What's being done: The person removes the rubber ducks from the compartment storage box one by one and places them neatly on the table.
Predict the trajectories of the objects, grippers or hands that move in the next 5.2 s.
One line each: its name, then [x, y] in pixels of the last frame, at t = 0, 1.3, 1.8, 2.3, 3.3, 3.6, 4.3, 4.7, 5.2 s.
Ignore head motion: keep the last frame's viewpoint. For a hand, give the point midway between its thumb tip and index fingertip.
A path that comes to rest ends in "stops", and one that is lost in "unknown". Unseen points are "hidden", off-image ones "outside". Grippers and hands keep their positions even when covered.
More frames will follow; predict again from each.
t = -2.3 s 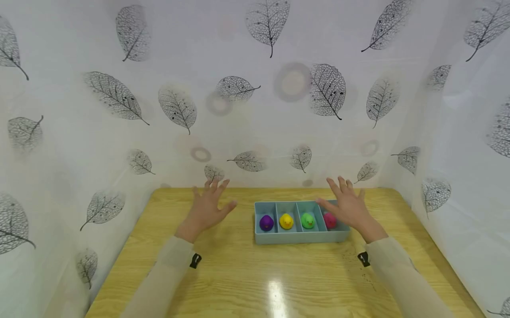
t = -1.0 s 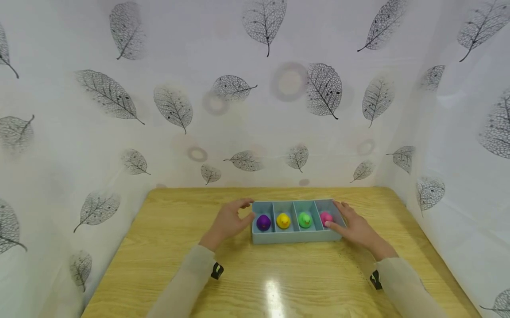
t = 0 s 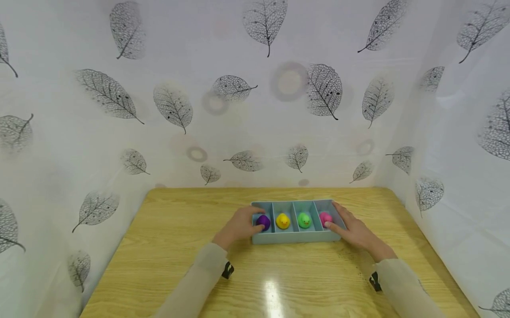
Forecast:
purple rubber duck: [263, 223] [264, 222] [264, 221] [266, 221] [252, 205] [246, 204] [235, 208] [231, 209] [230, 210]
left hand: [264, 221] [265, 224] [265, 223] [266, 222] [253, 208] [247, 207] [236, 210] [232, 210] [231, 211]

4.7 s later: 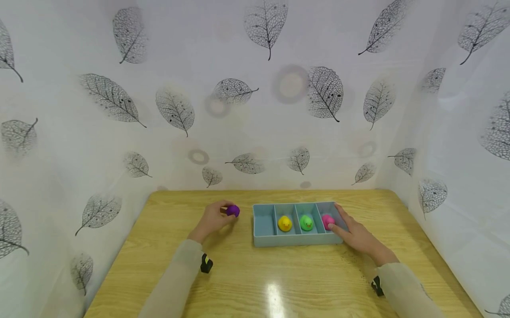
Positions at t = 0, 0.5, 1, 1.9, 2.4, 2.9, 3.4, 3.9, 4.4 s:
left hand: [234, 212] [233, 213] [233, 213] [233, 213] [236, 207] [247, 206] [258, 206] [268, 211] [277, 216]

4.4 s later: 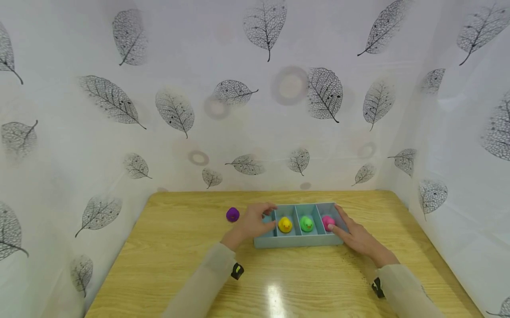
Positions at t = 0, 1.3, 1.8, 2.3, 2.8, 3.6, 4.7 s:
yellow rubber duck: [285, 224] [285, 224] [285, 224] [285, 225] [285, 224] [287, 223] [280, 211]
left hand: [277, 217] [285, 220] [288, 224] [288, 224] [287, 225] [288, 224] [281, 212]

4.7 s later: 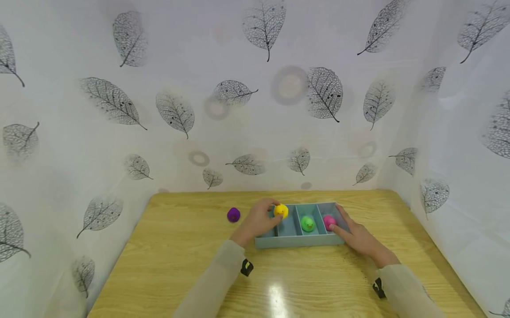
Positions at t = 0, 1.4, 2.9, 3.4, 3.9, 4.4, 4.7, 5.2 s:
yellow rubber duck: [280, 211] [250, 205] [220, 210] [218, 212] stops
left hand: [281, 212] [251, 204] [220, 208] [218, 210] [217, 211] stops

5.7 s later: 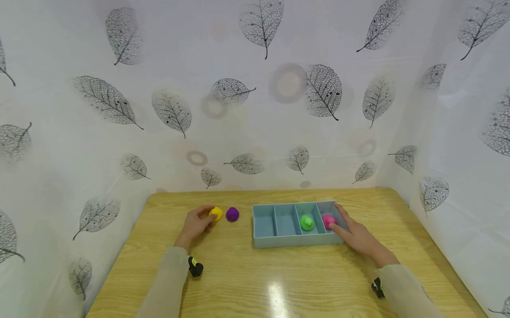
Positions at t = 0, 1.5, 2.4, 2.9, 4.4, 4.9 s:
left hand: [214, 212] [241, 196] [270, 202] [283, 210] [303, 215] [307, 217]

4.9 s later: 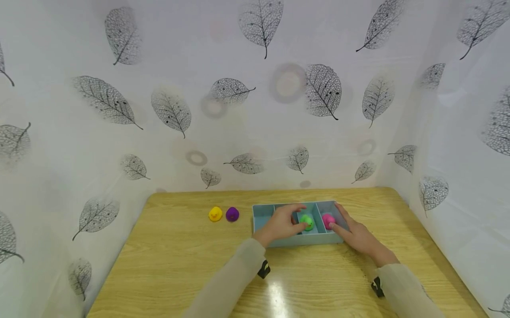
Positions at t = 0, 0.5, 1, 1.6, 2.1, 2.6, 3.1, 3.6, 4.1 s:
green rubber duck: [307, 222] [307, 222] [307, 221] [307, 221] [307, 221] [307, 222] [309, 221] [308, 214] [302, 209]

